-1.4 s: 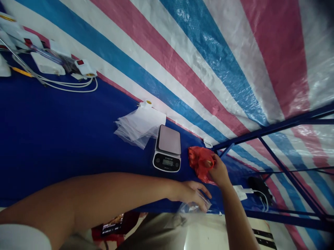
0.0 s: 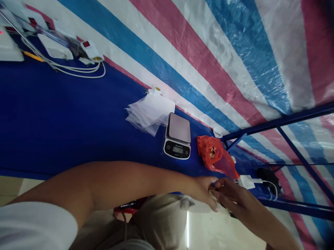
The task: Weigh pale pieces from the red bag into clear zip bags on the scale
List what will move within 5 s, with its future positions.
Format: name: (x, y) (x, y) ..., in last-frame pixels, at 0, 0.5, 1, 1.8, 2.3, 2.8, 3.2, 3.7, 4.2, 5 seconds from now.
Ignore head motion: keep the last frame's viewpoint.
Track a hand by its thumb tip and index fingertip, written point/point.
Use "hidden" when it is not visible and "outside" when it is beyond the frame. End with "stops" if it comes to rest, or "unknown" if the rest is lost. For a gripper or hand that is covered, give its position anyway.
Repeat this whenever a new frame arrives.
clear zip bag: (197, 205) (195, 206) (200, 205) (204, 200) (207, 201) (211, 201) (215, 201) (210, 204) stops
pale dried slices: (213, 192) (216, 203) (219, 199) (222, 196) (222, 198) (226, 194) (230, 191) (226, 193) (230, 194) (226, 200)
left hand: (219, 223)/(220, 193) (210, 214)/(219, 198) (211, 208)/(216, 188) (211, 193)/(216, 189) (209, 192)/(215, 191) (211, 191)/(217, 197) (212, 193)/(216, 192) (213, 188)/(216, 184) (216, 191)/(216, 186) (213, 192)/(215, 191)
right hand: (215, 194)/(210, 192) (212, 209)/(205, 192) (218, 206)/(212, 195) (222, 201)/(215, 195) (220, 202)/(214, 194) (229, 190)/(223, 187) (230, 191)/(229, 186) (228, 198)/(222, 185) (230, 196)/(226, 190) (226, 203)/(219, 194)

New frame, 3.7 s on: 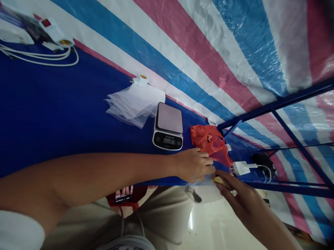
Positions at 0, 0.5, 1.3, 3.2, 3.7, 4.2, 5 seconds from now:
clear zip bag: (202, 192) (206, 193) (204, 194) hidden (70, 32) stops
pale dried slices: (218, 181) (221, 181) (217, 187) hidden (77, 40) stops
left hand: (206, 176)/(208, 172) (208, 179)/(208, 174) (205, 180)/(207, 179) (207, 170)/(204, 173) unknown
right hand: (220, 185)/(214, 173) (221, 183)/(218, 177) (218, 190)/(211, 181) unknown

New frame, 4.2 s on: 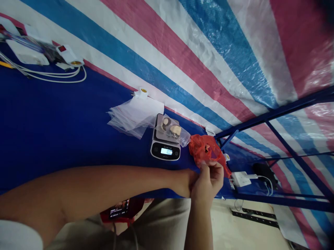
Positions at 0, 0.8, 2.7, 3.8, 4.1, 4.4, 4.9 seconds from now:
clear zip bag: hidden hidden (124, 110) (195, 159) (195, 195) (195, 219) (185, 204)
right hand: (203, 161)/(207, 168) (206, 165)/(212, 169) (123, 109)/(131, 105) (212, 171)/(206, 175) unknown

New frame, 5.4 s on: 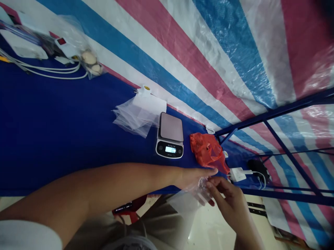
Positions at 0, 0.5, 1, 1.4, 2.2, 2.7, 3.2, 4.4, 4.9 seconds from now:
clear zip bag: (189, 199) (189, 201) (189, 198) (189, 197) (189, 193) stops
left hand: (216, 169)/(217, 193) (221, 187)/(222, 195) (219, 199)/(223, 195) (216, 199)/(218, 196) (218, 192)/(217, 187) (217, 193)/(215, 187) (217, 191)/(214, 185) (214, 188)/(211, 183) (215, 190)/(212, 182)
right hand: (208, 184)/(208, 190) (215, 181)/(205, 181) (223, 181)/(207, 178) (215, 183)/(204, 180) (226, 159)/(219, 159) (198, 149)/(198, 143) unknown

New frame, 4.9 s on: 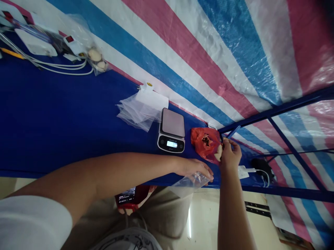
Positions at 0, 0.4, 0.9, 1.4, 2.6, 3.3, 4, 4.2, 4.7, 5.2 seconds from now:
clear zip bag: (189, 185) (189, 184) (190, 187) (190, 188) (192, 187) (190, 188) (193, 183) (193, 181) (185, 125) (179, 122)
handful of pale dried slices: (219, 152) (226, 167) (219, 186) (220, 193) (218, 190) (217, 191) (192, 185) (190, 181) (182, 126) (177, 118)
left hand: (215, 183)/(212, 176) (216, 182)/(213, 178) (213, 196)/(214, 183) (215, 196)/(213, 185) (208, 199)/(214, 185) (209, 197)/(213, 185) (212, 188)/(215, 177) (208, 178)/(214, 172) (182, 101)/(182, 95) (157, 99)/(157, 98)
right hand: (224, 138)/(226, 141) (224, 151)/(221, 152) (215, 167)/(216, 162) (213, 176)/(211, 168) (211, 167)/(211, 172) (207, 170)/(206, 174) (222, 151)/(218, 159) (212, 166)/(210, 168) (205, 127)/(208, 130) (200, 124)/(198, 127)

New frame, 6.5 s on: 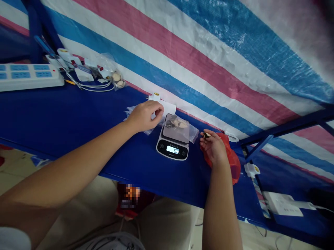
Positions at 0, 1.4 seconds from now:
left hand: (161, 115)/(162, 115) (172, 130)/(177, 130)
right hand: (206, 139)/(205, 131) (187, 135)/(188, 130)

